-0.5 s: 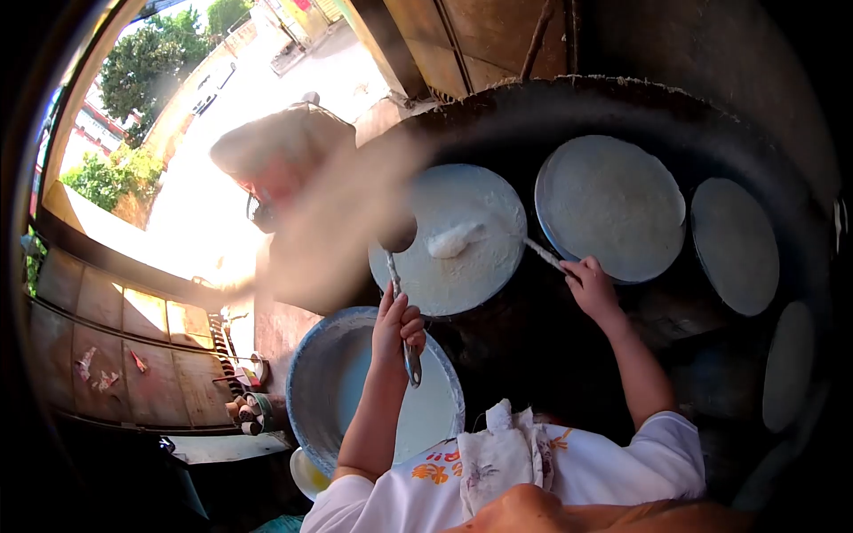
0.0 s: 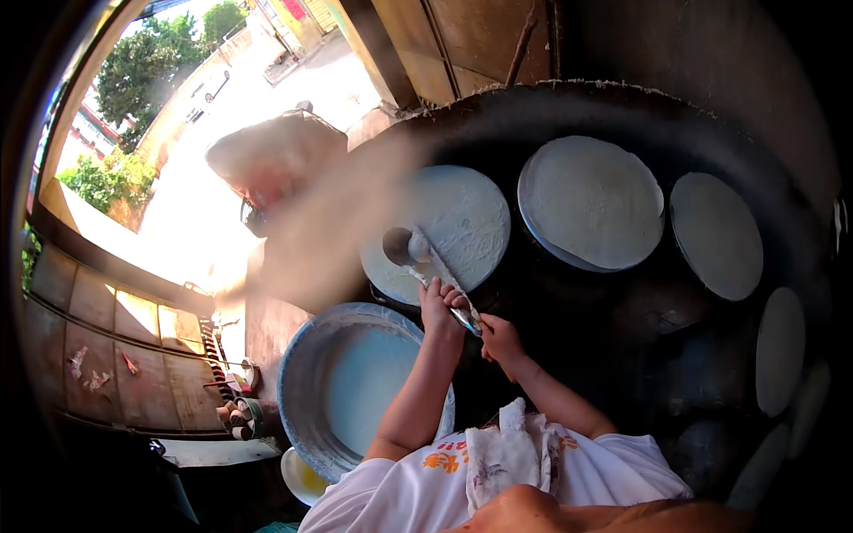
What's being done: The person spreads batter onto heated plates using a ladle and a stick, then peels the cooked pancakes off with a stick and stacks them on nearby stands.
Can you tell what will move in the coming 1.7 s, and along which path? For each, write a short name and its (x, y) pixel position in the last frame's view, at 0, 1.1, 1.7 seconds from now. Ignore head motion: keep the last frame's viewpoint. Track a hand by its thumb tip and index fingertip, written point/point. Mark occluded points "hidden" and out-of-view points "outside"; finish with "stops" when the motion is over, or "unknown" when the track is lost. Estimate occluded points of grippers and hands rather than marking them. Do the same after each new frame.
left hand: (427, 276)/(431, 292) outside/(644, 528) outside
right hand: (480, 327)/(476, 322) outside outside

